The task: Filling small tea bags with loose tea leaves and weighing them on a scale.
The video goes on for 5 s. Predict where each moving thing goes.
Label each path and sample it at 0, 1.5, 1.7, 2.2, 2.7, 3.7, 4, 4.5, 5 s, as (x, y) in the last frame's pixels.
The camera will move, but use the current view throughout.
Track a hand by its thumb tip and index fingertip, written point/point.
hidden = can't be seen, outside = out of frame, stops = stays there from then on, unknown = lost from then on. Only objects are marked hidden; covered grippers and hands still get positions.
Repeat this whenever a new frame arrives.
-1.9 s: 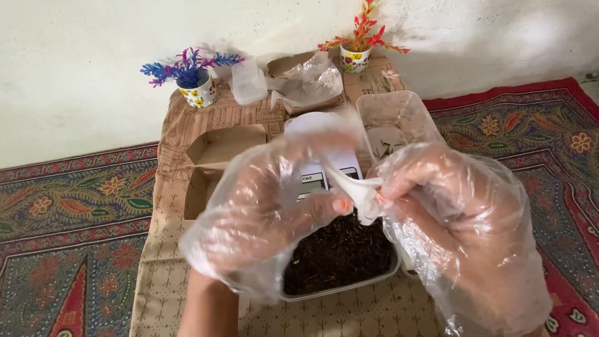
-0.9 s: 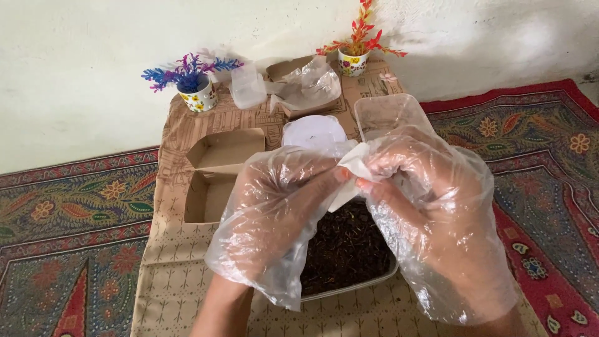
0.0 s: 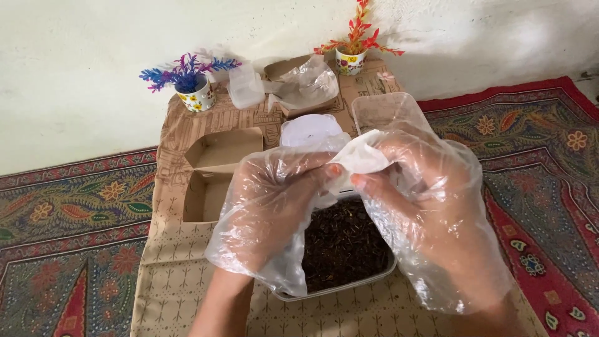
small white tea bag: (358, 160) (361, 154) (357, 155) (341, 145) (343, 148) (309, 119) (310, 120) (313, 114) (311, 115)
left hand: (341, 173)/(349, 160) (332, 159)/(347, 132) (291, 151)/(337, 167) (288, 301)/(318, 152) (322, 150)/(305, 138) (280, 131)/(299, 113) (279, 130)/(297, 113) stops
right hand: (349, 175)/(357, 151) (358, 164)/(372, 168) (353, 168)/(373, 176) (371, 175)/(401, 136) (368, 153)/(380, 137) (311, 239)/(295, 240) (313, 248)/(296, 255) (324, 234)/(312, 226) (327, 229)/(323, 243)

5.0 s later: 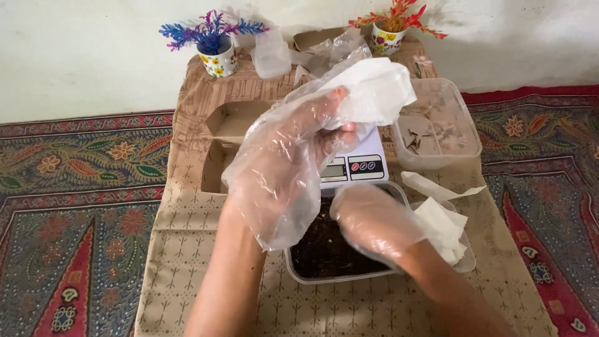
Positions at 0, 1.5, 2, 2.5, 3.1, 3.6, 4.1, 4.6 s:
small white tea bag: (374, 92) (367, 94) (369, 95) (368, 95) (337, 76) (339, 149) (352, 188) (354, 206)
pinch of dark tea leaves: hidden hidden hidden hidden hidden hidden (378, 187) (375, 204)
left hand: (339, 103)/(348, 89) (338, 102)/(346, 90) (339, 102)/(346, 92) (343, 106)/(344, 99) (315, 82)/(330, 75) (323, 151)/(337, 145) (335, 183)/(350, 180) (339, 203)/(352, 202)
right hand: (352, 217)/(345, 231) (314, 231)/(299, 229) (304, 225)/(290, 223) (288, 245)/(276, 244) (318, 225)/(305, 212) (349, 220)/(337, 211) (374, 187)/(363, 180) (379, 192)/(367, 195)

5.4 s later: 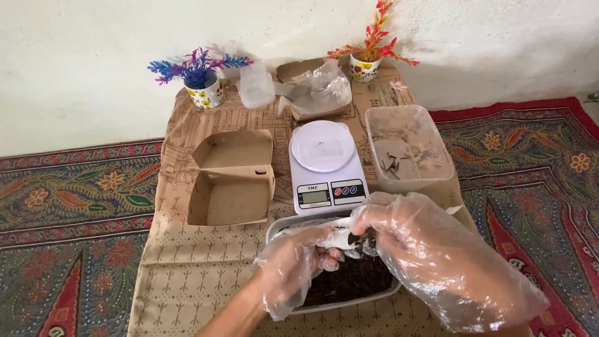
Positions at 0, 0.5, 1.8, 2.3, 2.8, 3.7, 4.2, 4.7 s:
small white tea bag: (337, 235) (340, 241) (335, 240) (346, 234) (352, 220) (349, 223) (337, 216) (323, 209)
pinch of dark tea leaves: (357, 238) (361, 247) (339, 237) hidden hidden hidden hidden hidden
left hand: (325, 232)/(331, 233) (326, 237)/(329, 245) (317, 226)/(332, 236) (299, 248)/(346, 238) (334, 251)/(340, 237) (347, 243)/(349, 234) (341, 242)/(345, 224) (309, 221)/(316, 217)
right hand: (391, 238)/(354, 236) (400, 229)/(413, 232) (359, 258)/(340, 237) (358, 230)/(364, 225) (365, 220)/(384, 230) (417, 206)/(403, 198) (380, 213)/(360, 196) (369, 250)/(345, 243)

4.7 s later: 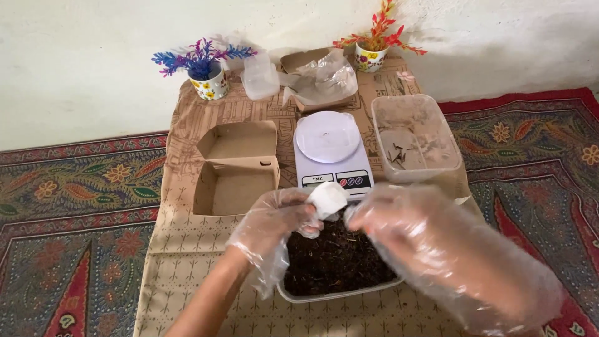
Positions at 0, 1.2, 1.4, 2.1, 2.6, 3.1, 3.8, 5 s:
small white tea bag: (328, 199) (318, 191) (324, 205) (341, 224) (349, 194) (357, 188) (363, 191) (347, 181)
left hand: (313, 211)/(320, 208) (304, 210)/(312, 192) (309, 222)/(322, 205) (318, 233)/(336, 225) (326, 208)/(335, 204) (331, 203)/(344, 195) (339, 191)/(340, 186) (345, 191)/(351, 183)
right hand: (373, 240)/(349, 233) (307, 236)/(301, 238) (340, 235)/(330, 236) (384, 240)/(375, 249) (371, 213)/(374, 205) (371, 219)/(374, 177) (360, 213)/(362, 173) (349, 210)/(350, 180)

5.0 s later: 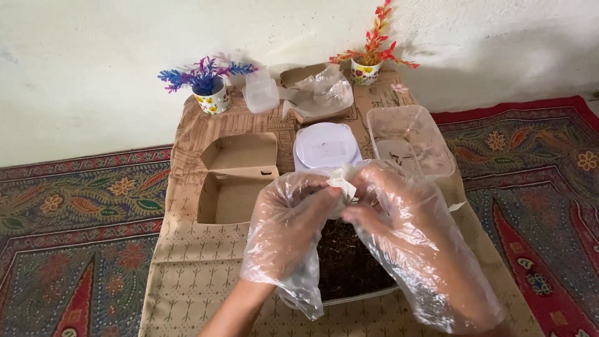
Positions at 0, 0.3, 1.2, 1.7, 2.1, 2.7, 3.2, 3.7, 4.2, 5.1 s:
small white tea bag: (342, 185) (343, 177) (341, 182) (349, 183) (351, 175) (349, 174) (342, 174) (331, 183) (329, 178) (346, 166)
left hand: (339, 195)/(345, 187) (335, 189)/(341, 185) (320, 186)/(319, 171) (324, 185)/(323, 175) (324, 193)/(325, 181) (322, 188)/(325, 180) (320, 187)/(322, 174) (329, 190)/(322, 166) (327, 200)/(314, 150) (339, 194)/(332, 159)
right hand: (345, 213)/(345, 185) (353, 192)/(352, 177) (356, 212)/(370, 178) (350, 229)/(367, 146) (381, 183)/(377, 178) (392, 213)/(348, 192) (389, 215)/(351, 180) (349, 190)/(341, 159) (346, 193)/(344, 173) (351, 195)/(348, 165)

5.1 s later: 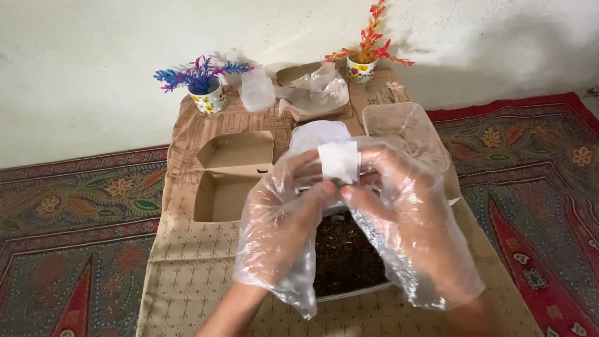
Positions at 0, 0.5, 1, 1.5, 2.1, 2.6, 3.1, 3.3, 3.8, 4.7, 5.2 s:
small white tea bag: (339, 162) (350, 167) (317, 172) (313, 171) (311, 171) (330, 168) (330, 170) (328, 164) (328, 217) (325, 233) (323, 231)
left hand: (333, 189)/(325, 155) (325, 188)/(332, 178) (315, 180)/(314, 167) (311, 172)/(319, 177) (309, 171)/(316, 170) (315, 187)/(316, 179) (324, 178)/(330, 164) (318, 175)/(329, 190) (281, 165)/(280, 146) (290, 172)/(293, 161) (289, 169)/(292, 161)
right hand: (344, 190)/(341, 161) (354, 175)/(348, 165) (360, 205)/(337, 192) (328, 230)/(311, 233) (322, 235)/(313, 236) (327, 200)/(312, 186) (345, 196)/(340, 180) (338, 184)/(345, 155) (394, 192)/(423, 206) (326, 213)/(334, 223) (330, 212)/(341, 223)

